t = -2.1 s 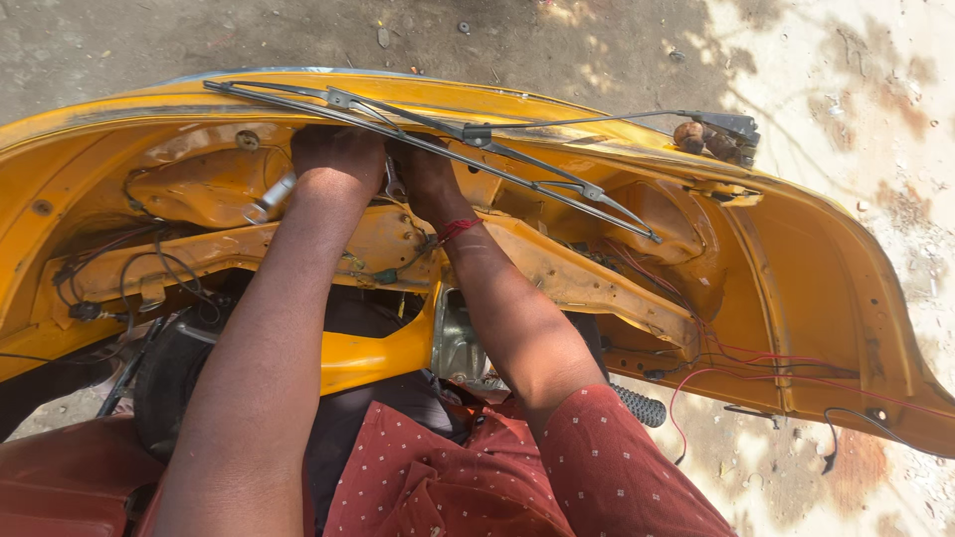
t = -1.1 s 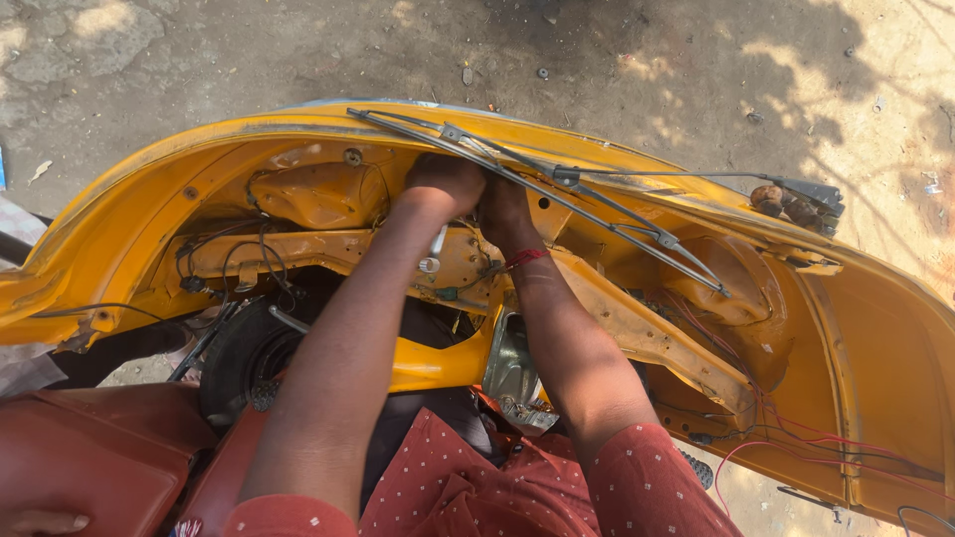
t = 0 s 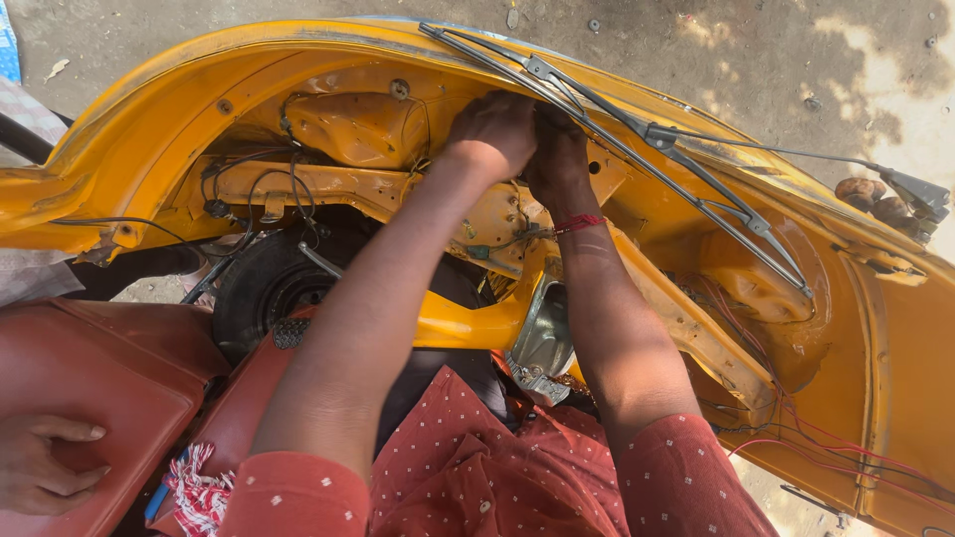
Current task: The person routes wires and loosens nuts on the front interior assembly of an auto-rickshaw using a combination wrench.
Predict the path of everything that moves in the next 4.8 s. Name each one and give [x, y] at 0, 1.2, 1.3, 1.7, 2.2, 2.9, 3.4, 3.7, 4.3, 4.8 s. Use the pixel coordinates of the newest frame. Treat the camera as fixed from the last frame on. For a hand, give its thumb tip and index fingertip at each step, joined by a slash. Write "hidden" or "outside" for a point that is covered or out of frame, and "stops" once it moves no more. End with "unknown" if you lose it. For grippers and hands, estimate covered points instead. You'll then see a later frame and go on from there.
silver combination wrench: hidden [421, 114] [433, 127] [478, 175] [532, 232] [478, 189] [438, 156] [434, 145] [415, 107] [419, 115]
left hand: [526, 119]/[525, 103] [526, 88]/[525, 71] [537, 109]/[534, 96] [531, 122]/[535, 100] [566, 137]/[558, 125] [520, 124]/[519, 114] [524, 111]/[529, 93] [534, 111]/[541, 87] [521, 83]/[512, 67] [526, 92]/[517, 77]
right hand: [538, 118]/[531, 102] [545, 114]/[540, 107] [551, 122]/[543, 106] [551, 122]/[541, 107] [559, 119]/[541, 113] [535, 116]/[540, 111] [546, 109]/[532, 106] [552, 94]/[523, 83] [559, 95]/[546, 107] [557, 87]/[545, 101]

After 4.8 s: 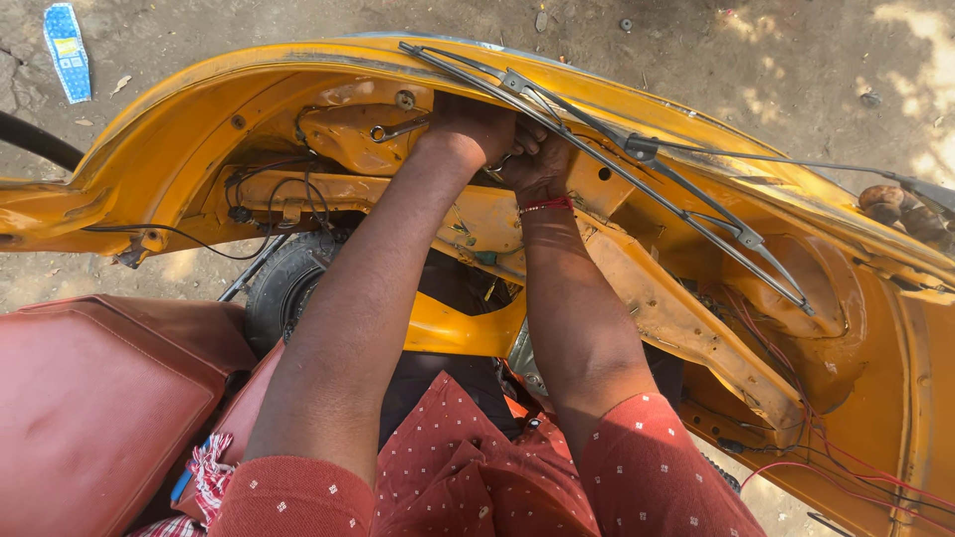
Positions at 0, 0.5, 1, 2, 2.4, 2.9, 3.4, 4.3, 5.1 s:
silver combination wrench: [413, 125] [410, 154] [406, 181] [416, 155] [401, 114] [501, 222] [467, 197] [403, 150] [438, 180]
left hand: [517, 102]/[510, 87] [525, 134]/[513, 115] [526, 133]/[517, 117] [514, 121]/[507, 122] [499, 90]/[491, 83] [535, 118]/[531, 112] [527, 126]/[519, 119] [499, 123]/[492, 121] [511, 130]/[506, 141]
right hand: [553, 96]/[539, 110] [556, 97]/[538, 106] [547, 98]/[536, 117] [544, 101]/[537, 129] [531, 103]/[526, 119] [524, 104]/[521, 123] [525, 106]/[523, 129] [532, 120]/[529, 132] [528, 125]/[527, 138]

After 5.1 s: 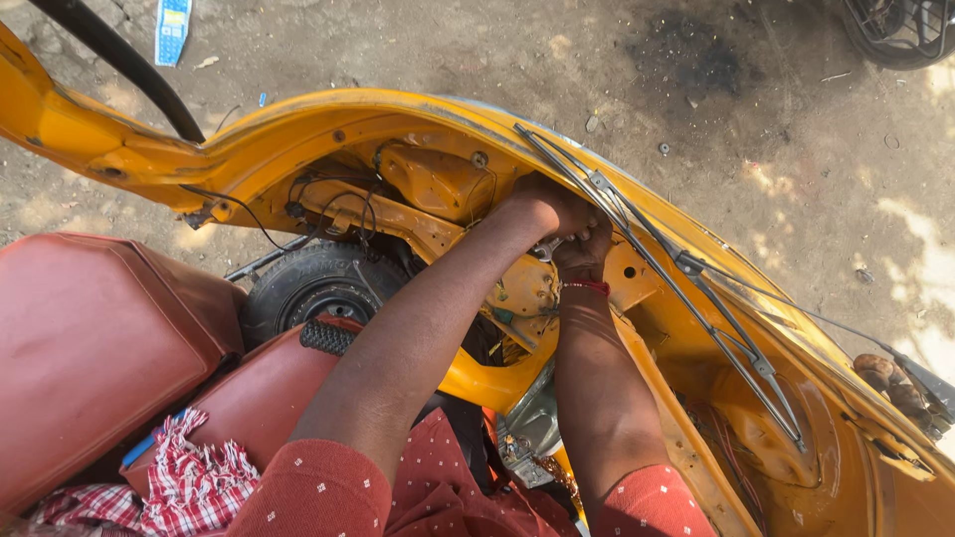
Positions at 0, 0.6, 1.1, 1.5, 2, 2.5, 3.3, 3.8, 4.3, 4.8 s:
silver combination wrench: [516, 228] [535, 255] [578, 218] [581, 209] [589, 229] [605, 236] [571, 217] stops
left hand: [599, 205]/[588, 212] [543, 208]/[545, 198] [526, 177]/[532, 169] [579, 195]/[585, 192] [593, 218]/[592, 221] [590, 187]/[590, 199] [600, 190]/[614, 192] [598, 186]/[614, 185] stops
right hand: [601, 200]/[598, 212] [595, 209]/[588, 216] [569, 237]/[572, 241] [577, 240]/[604, 200] [584, 244]/[620, 205] [582, 249]/[611, 221] [570, 235]/[592, 203] [570, 231]/[597, 201] [566, 230]/[592, 197] [569, 233]/[589, 196]

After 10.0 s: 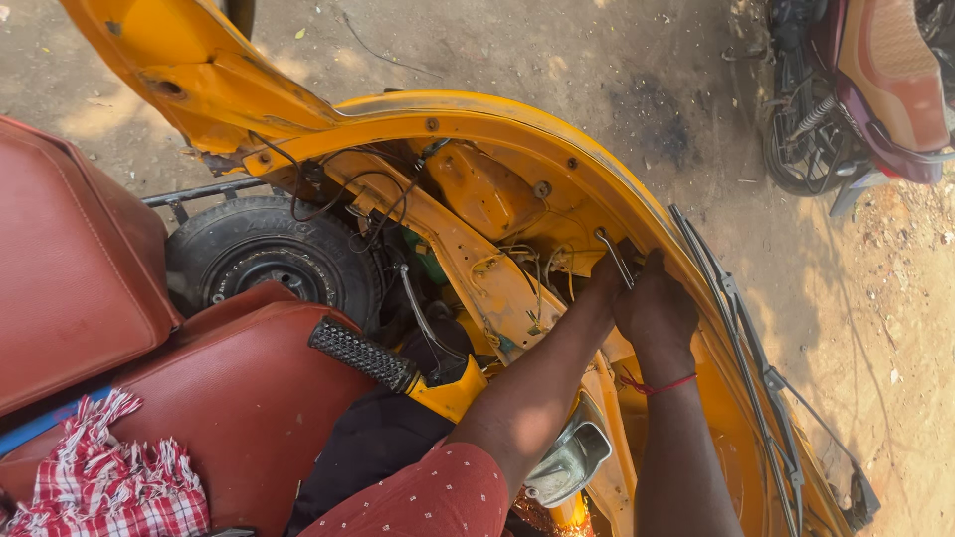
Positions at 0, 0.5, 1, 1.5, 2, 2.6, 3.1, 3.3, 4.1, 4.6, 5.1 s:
left hand: [633, 236]/[650, 237] [630, 243]/[648, 250] [635, 242]/[641, 251] [634, 249]/[640, 258] [630, 246]/[643, 250] [630, 243]/[649, 244] [625, 239]/[644, 243] [623, 238]/[639, 242] [625, 239]/[637, 244] [617, 242]/[633, 244] [617, 236]/[637, 237]
right hand: [622, 277]/[658, 252] [626, 291]/[655, 255] stops

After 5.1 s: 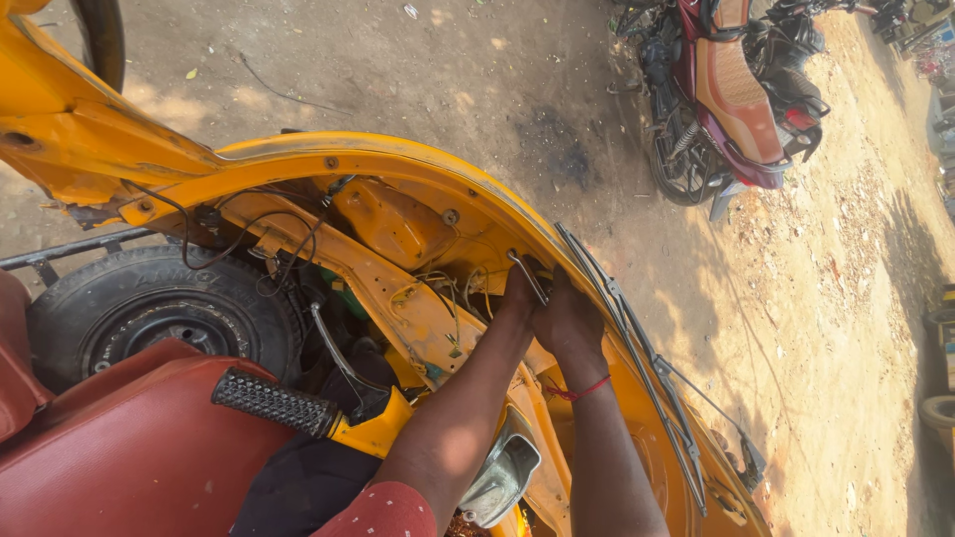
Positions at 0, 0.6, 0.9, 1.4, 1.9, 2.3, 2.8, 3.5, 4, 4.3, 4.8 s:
left hand: [532, 250]/[550, 249] [537, 251]/[553, 252] [530, 253]/[540, 253] [521, 253]/[531, 255] [521, 247]/[537, 252] [520, 248]/[535, 249] [522, 251]/[536, 256] stops

